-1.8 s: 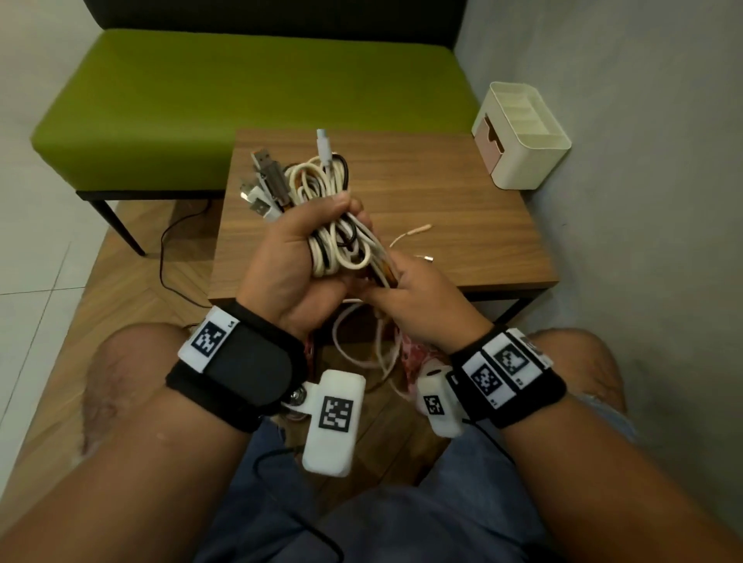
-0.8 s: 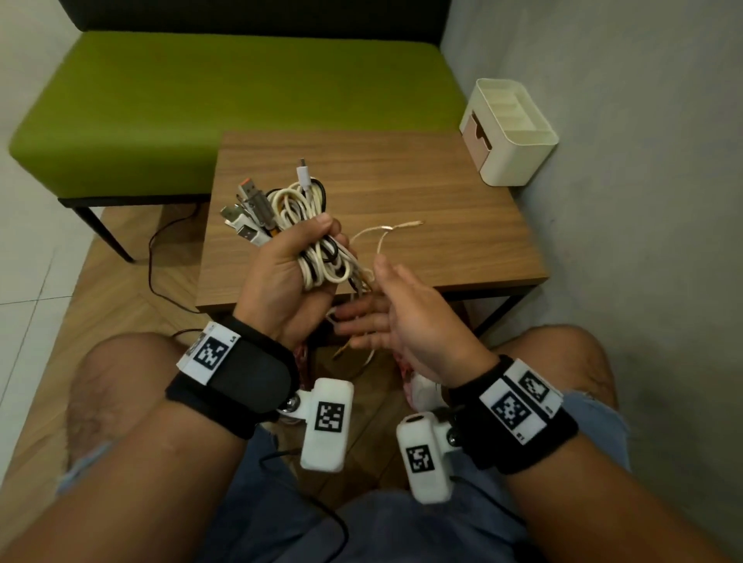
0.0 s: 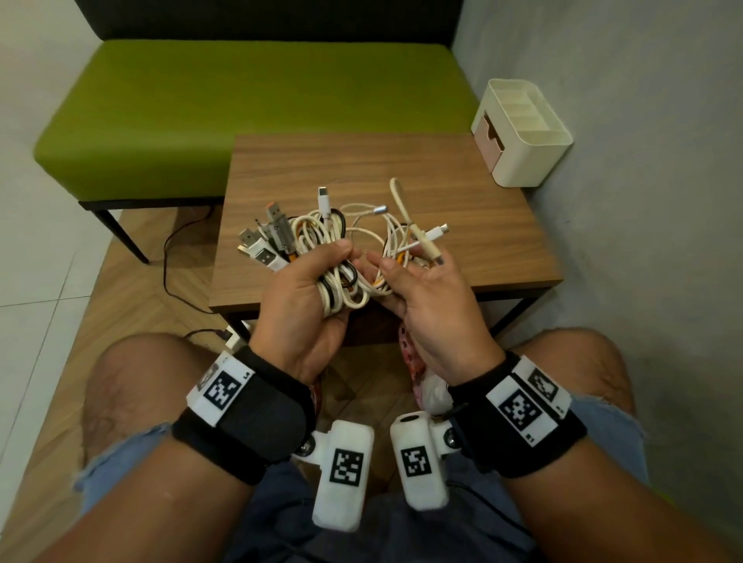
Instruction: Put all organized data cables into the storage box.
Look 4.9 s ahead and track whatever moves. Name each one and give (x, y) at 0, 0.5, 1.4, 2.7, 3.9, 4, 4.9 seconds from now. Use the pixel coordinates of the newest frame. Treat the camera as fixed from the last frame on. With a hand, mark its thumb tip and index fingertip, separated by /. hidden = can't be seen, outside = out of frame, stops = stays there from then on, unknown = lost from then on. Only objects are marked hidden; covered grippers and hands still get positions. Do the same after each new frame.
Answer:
bundle of coiled data cables: (332, 255) (347, 248) (359, 271) (348, 277) (329, 269) (330, 269) (306, 260)
left hand: (352, 248)/(356, 250) (357, 249)/(364, 247) (381, 279)/(400, 271) (374, 288)/(396, 303) (353, 280)/(377, 266) (351, 279)/(368, 259) (329, 282)/(329, 274)
right hand: (381, 259)/(398, 243) (405, 259)/(380, 243) (383, 274)/(381, 268) (365, 285)/(379, 314) (354, 277)/(347, 239) (357, 278)/(352, 261) (375, 252)/(392, 221)

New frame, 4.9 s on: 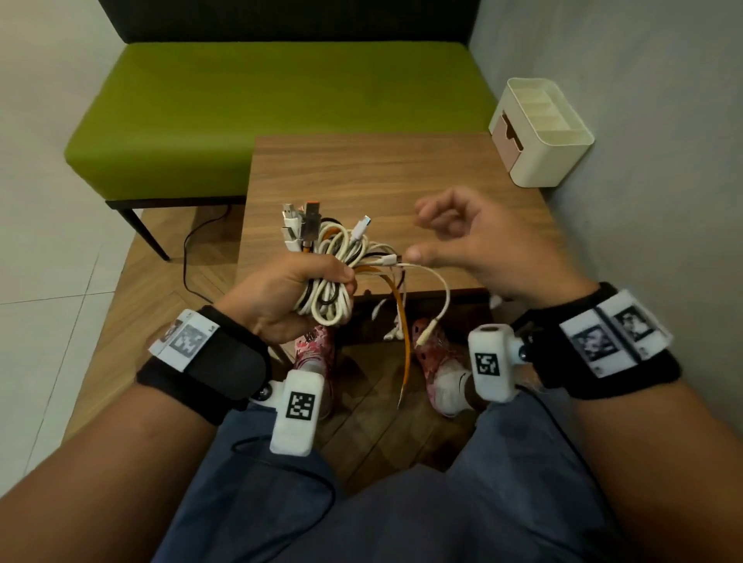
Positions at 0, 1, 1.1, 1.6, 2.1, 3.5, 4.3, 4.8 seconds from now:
bundle of coiled data cables: (333, 262) (349, 264) (351, 267) (354, 253) (363, 256) (363, 241) (353, 243) (307, 205)
left hand: (356, 283)/(355, 276) (371, 290)/(387, 270) (371, 300)/(387, 280) (374, 267)/(387, 254) (388, 268)/(386, 257) (384, 254)/(387, 231) (373, 259)/(385, 226) (325, 205)/(325, 206)
right hand: (402, 255)/(417, 225) (382, 262)/(373, 257) (381, 262)/(374, 259) (405, 235)/(389, 243) (417, 211)/(399, 233) (388, 216)/(380, 241) (367, 240)/(363, 262) (382, 219)/(378, 270)

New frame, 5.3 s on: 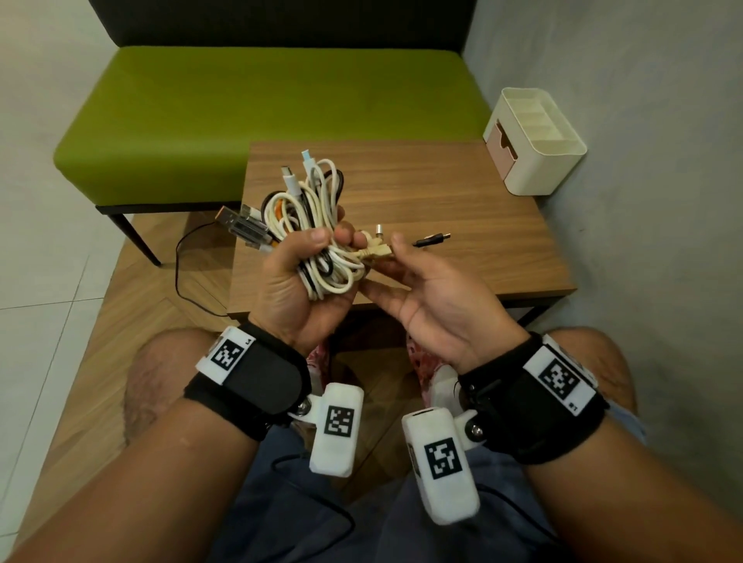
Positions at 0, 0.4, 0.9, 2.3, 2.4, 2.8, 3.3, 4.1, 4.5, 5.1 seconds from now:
bundle of coiled data cables: (316, 230) (350, 242) (369, 250) (379, 263) (376, 265) (380, 265) (378, 265) (389, 196) (387, 196) (401, 222)
cream plastic storage box: (534, 142) (534, 142) (534, 142) (534, 142) (534, 142) (534, 142) (534, 142) (518, 123) (519, 128) (438, 187)
pink storage box drawer: (500, 151) (500, 151) (500, 151) (500, 151) (500, 151) (500, 151) (500, 151) (492, 139) (489, 144) (450, 225)
left hand: (338, 230)/(349, 212) (369, 251)/(383, 249) (389, 264)/(398, 262) (400, 275)/(410, 250) (401, 279)/(412, 257) (409, 275)/(413, 251) (404, 282)/(414, 263) (402, 199)/(402, 201) (399, 199)/(399, 200) (417, 230)/(413, 226)
right hand: (391, 238)/(366, 241) (406, 249)/(413, 234) (415, 241)/(406, 228) (399, 254)/(393, 252) (394, 258)/(389, 259) (398, 263)/(393, 269) (403, 283)/(400, 280) (490, 166)/(526, 141) (515, 152)/(522, 157) (492, 213)/(498, 191)

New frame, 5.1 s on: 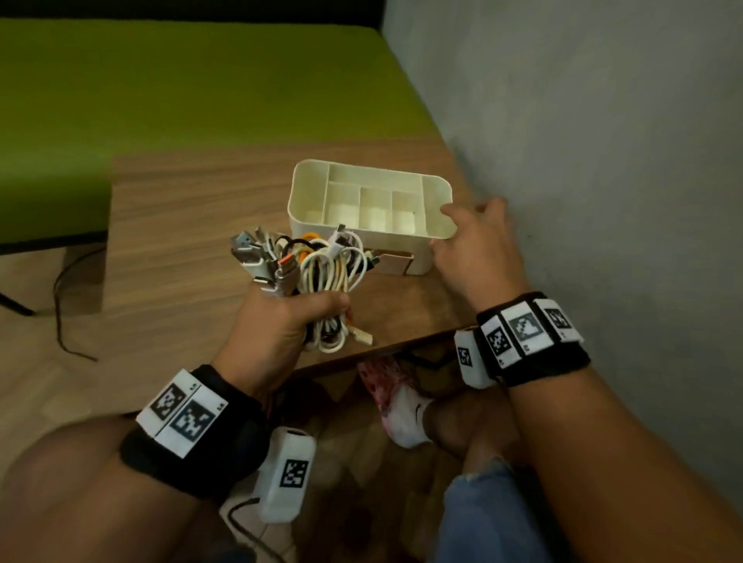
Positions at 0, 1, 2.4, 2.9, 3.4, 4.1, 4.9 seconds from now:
bundle of coiled data cables: (325, 281) (289, 337) (377, 304) (372, 301) (372, 298) (367, 292) (348, 311)
cream plastic storage box: (370, 214) (343, 233) stops
pink storage box drawer: (390, 262) (353, 287) (384, 347) (349, 314) stops
left hand: (347, 297)/(342, 279) (309, 350)/(305, 318) (375, 319)/(362, 285) (367, 336)/(359, 278) (404, 318)/(378, 282) (400, 300)/(369, 287) (340, 328)/(342, 292)
right hand: (439, 240)/(443, 211) (388, 274)/(379, 262) (407, 342)/(394, 334) (378, 337)/(367, 276) (385, 328)/(373, 282) (373, 321)/(363, 285) (367, 353)/(351, 288)

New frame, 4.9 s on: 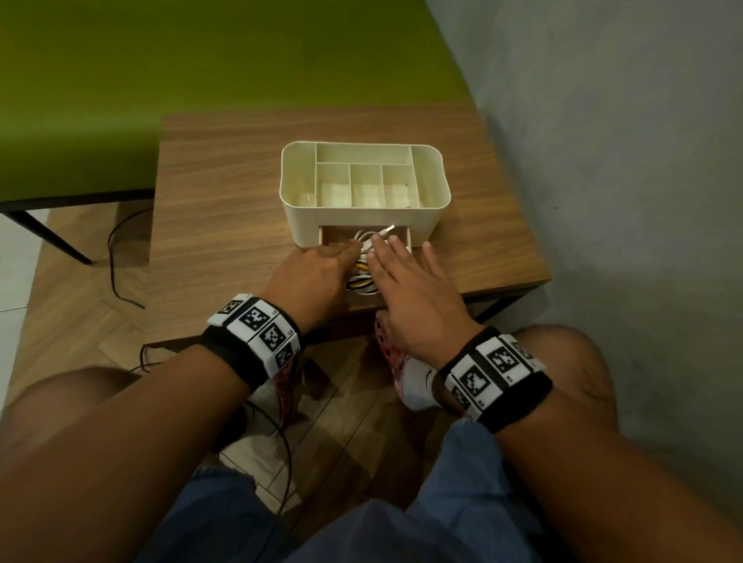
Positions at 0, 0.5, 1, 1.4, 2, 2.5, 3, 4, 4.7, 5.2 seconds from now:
bundle of coiled data cables: (363, 265) (358, 257) (362, 255) (369, 247) (363, 254) (362, 245) (364, 247) (369, 242) (361, 241) (358, 235)
pink storage box drawer: (365, 269) (365, 269) (365, 269) (365, 269) (365, 269) (365, 269) (365, 269) (373, 260) (361, 260) (352, 255)
left hand: (355, 280)/(360, 248) (356, 293)/(355, 244) (355, 287)/(354, 242) (373, 286)/(369, 236) (355, 291)/(360, 253) (362, 276)/(361, 254) (362, 270)/(365, 244) (358, 250)/(355, 229) (355, 256)/(352, 229) (360, 244)/(357, 165)
right hand: (378, 304)/(367, 242) (358, 300)/(355, 234) (370, 318)/(368, 249) (372, 315)/(373, 245) (375, 310)/(368, 242) (368, 271)/(366, 242) (372, 263)/(373, 236) (398, 207)/(389, 201) (372, 271)/(368, 240) (379, 267)/(367, 238)

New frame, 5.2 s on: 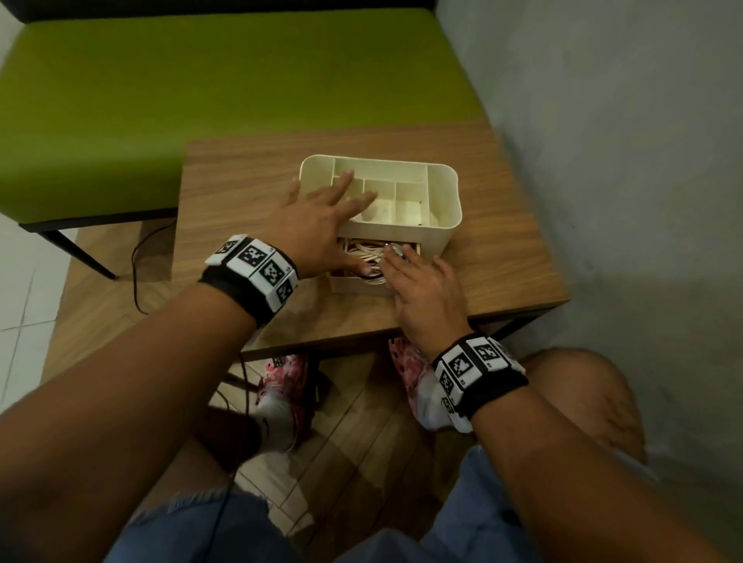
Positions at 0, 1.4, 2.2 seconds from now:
bundle of coiled data cables: (373, 258) (376, 243) (367, 235)
pink storage box drawer: (367, 279) (373, 251) (377, 244)
left hand: (376, 267)/(372, 189) (357, 245)/(371, 193) (357, 252)/(377, 174)
right hand: (394, 288)/(382, 260) (397, 244)/(399, 195) (402, 248)/(401, 192)

